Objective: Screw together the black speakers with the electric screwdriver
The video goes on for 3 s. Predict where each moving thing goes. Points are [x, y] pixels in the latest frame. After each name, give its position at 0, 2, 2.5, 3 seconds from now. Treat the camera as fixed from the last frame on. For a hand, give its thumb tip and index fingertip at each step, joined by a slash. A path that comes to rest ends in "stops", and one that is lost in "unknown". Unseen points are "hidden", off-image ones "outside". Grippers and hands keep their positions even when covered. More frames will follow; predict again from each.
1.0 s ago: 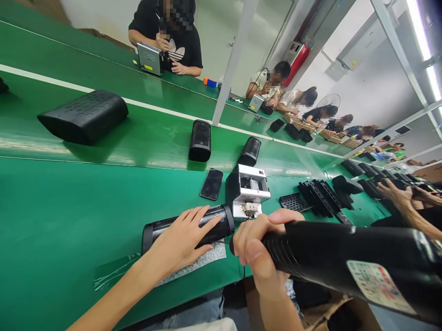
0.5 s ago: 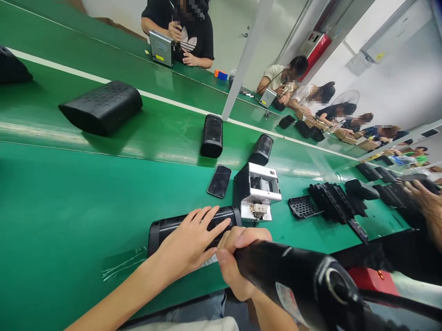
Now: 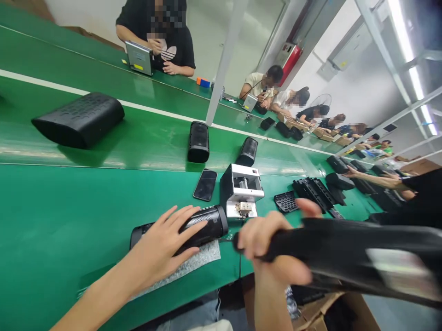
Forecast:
black electric screwdriver: hidden hidden [360, 305] [378, 289]
left hand: [190, 240]/[204, 221] [165, 263]/[174, 256] unknown

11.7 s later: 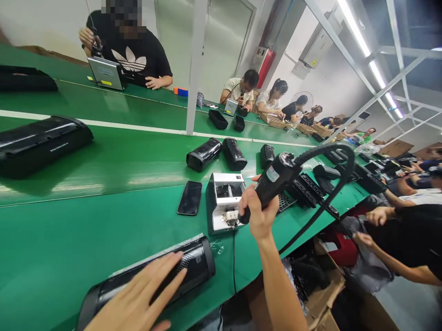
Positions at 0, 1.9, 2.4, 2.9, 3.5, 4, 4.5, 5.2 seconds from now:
black electric screwdriver: [269, 186] [248, 209] [292, 181] [305, 195] [233, 190] hidden hidden [282, 189]
black speaker: [148, 285] [150, 294] [147, 294] [152, 293] [151, 293] [154, 293] [153, 292] [148, 297]
left hand: [166, 301]/[187, 270] [189, 288]/[203, 269] [186, 288]/[201, 273] [184, 289]/[202, 273] [190, 289]/[200, 275] [194, 293]/[200, 278] [191, 292]/[201, 277] [184, 289]/[199, 278]
right hand: [247, 192]/[252, 184] [205, 215]/[216, 209] [261, 177]/[273, 171] [254, 196]/[268, 183] [184, 207]/[200, 185] unknown

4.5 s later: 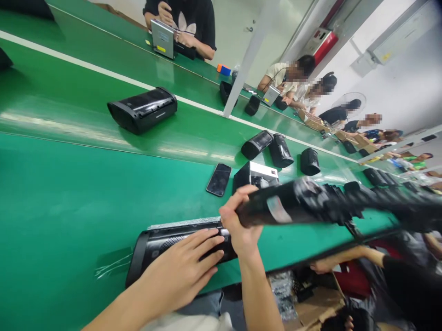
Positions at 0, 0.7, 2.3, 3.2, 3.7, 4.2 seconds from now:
black electric screwdriver: hidden [348, 201] [372, 228] [204, 187] [185, 265] [373, 255]
left hand: [215, 266]/[224, 256] [209, 261]/[222, 256] [214, 266]/[222, 262] [220, 271]/[221, 266] unknown

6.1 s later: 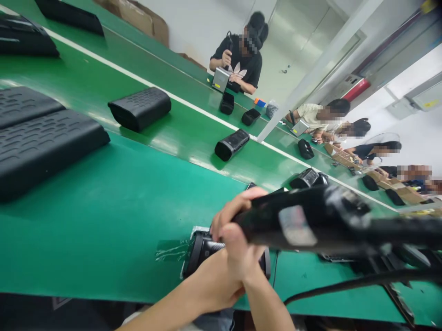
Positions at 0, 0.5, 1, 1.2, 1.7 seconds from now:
black electric screwdriver: hidden [213, 234] outside outside [370, 243]
black speaker: [224, 257] [217, 253] [211, 250] [214, 244] [219, 245]

